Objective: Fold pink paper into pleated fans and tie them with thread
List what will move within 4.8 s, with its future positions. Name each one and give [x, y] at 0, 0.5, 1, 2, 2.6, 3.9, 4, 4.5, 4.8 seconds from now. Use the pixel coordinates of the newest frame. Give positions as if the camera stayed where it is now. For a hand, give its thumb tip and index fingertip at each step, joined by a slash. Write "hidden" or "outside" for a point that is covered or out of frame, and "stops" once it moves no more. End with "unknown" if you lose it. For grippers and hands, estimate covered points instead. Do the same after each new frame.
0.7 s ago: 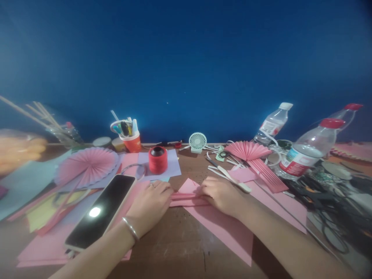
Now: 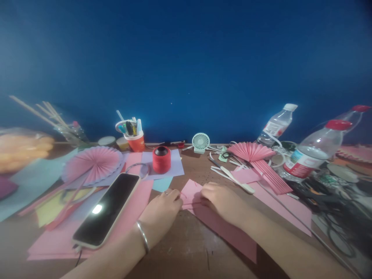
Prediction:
pleated pink paper strip: [192, 204] [190, 202] [191, 208] [195, 202] [194, 200] [193, 202] [194, 203] [194, 202] [198, 200]
left hand: [175, 206]/[176, 211] [178, 200]/[180, 206] [177, 208]/[179, 213] [179, 199]/[183, 203] [184, 202]/[186, 201] [189, 204]/[191, 204] [190, 205]/[192, 205] [186, 206]/[186, 205] [184, 203]/[183, 204]
right hand: [207, 197]/[206, 205] [207, 197]/[205, 203] [203, 206]/[204, 211] [210, 196]/[212, 200] [213, 195]/[207, 202] [196, 202]/[199, 205] [197, 202]/[199, 206] [209, 198]/[205, 201] [215, 192]/[215, 195]

